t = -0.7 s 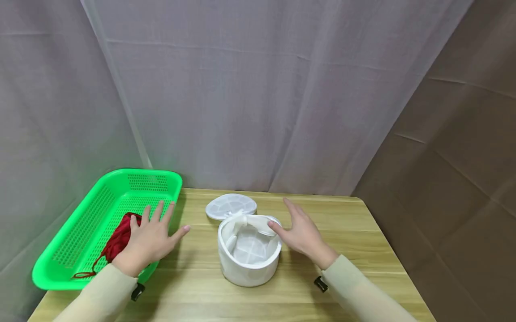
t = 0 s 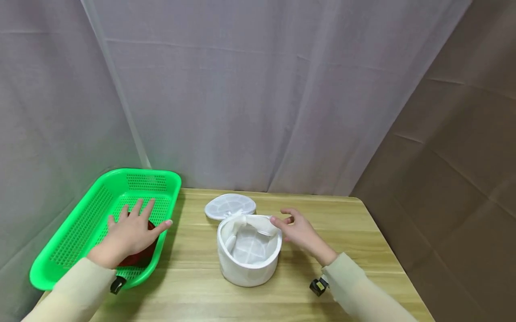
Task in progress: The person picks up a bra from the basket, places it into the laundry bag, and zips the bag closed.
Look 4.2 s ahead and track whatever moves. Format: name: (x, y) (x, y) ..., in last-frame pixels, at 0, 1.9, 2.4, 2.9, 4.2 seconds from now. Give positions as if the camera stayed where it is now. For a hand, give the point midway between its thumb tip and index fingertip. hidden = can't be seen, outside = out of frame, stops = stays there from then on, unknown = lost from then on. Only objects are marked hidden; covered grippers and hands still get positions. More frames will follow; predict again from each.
red bra: (142, 254) hidden hidden (153, 217) hidden
right hand: (284, 214) (288, 229) stops

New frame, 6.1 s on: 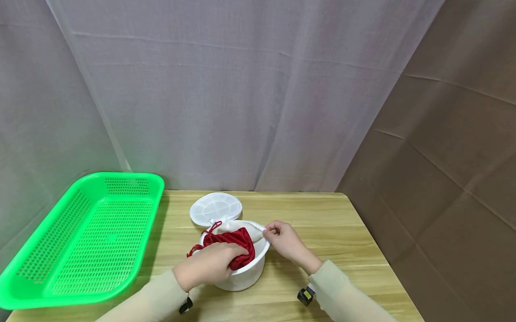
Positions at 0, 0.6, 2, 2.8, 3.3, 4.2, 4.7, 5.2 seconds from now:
red bra: (235, 244) (233, 250) (229, 249) (218, 233) (215, 244) stops
white mesh laundry bag: (240, 267) (239, 268) (235, 259) (230, 246) (230, 249) stops
left hand: (247, 260) (239, 251) (221, 232) (207, 214) (208, 219) (201, 243) (201, 239) (210, 226)

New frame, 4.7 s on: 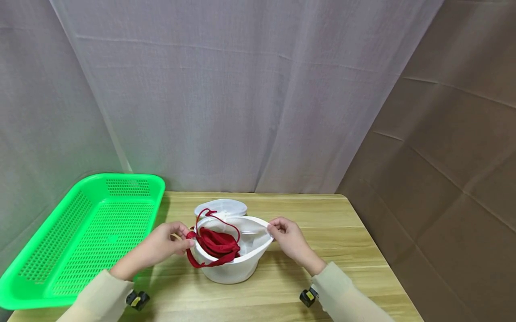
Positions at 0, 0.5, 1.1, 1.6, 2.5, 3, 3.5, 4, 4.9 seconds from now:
red bra: (217, 244) (218, 245) (223, 243) (230, 249) (220, 246) stops
left hand: (202, 240) (211, 227) (237, 217) (240, 243) (219, 211) (221, 216) (221, 223) (220, 219) (230, 221)

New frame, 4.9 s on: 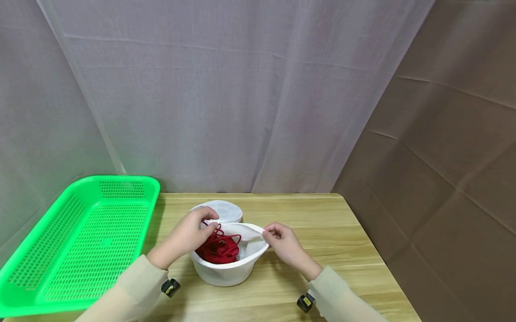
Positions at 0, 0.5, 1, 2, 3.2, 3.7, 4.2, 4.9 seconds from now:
left hand: (226, 222) (221, 233) (213, 218) (212, 229) (231, 223) (223, 235) (215, 214) (203, 211)

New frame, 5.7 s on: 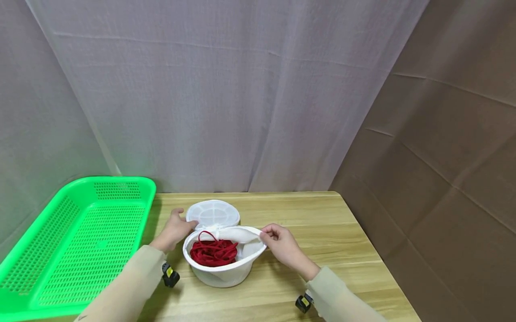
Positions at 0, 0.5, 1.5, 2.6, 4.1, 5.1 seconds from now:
left hand: (199, 216) (201, 208) (211, 205) (207, 232) (221, 238) (219, 219)

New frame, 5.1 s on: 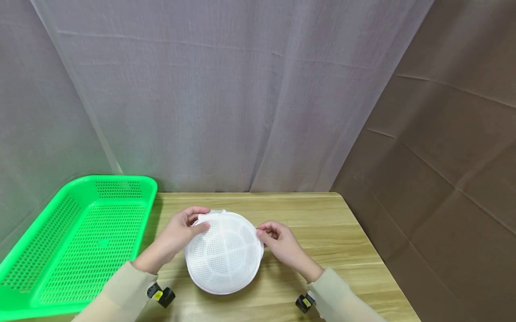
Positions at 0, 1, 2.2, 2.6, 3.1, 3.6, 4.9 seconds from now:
white mesh laundry bag: (224, 253) (228, 267) (226, 262) (216, 252) (215, 254) (217, 261) (220, 276)
left hand: (219, 218) (236, 236) (230, 221) (213, 212) (212, 217) (212, 233) (234, 238)
right hand: (265, 231) (249, 230) (256, 229) (261, 230) (260, 229) (259, 229) (246, 234)

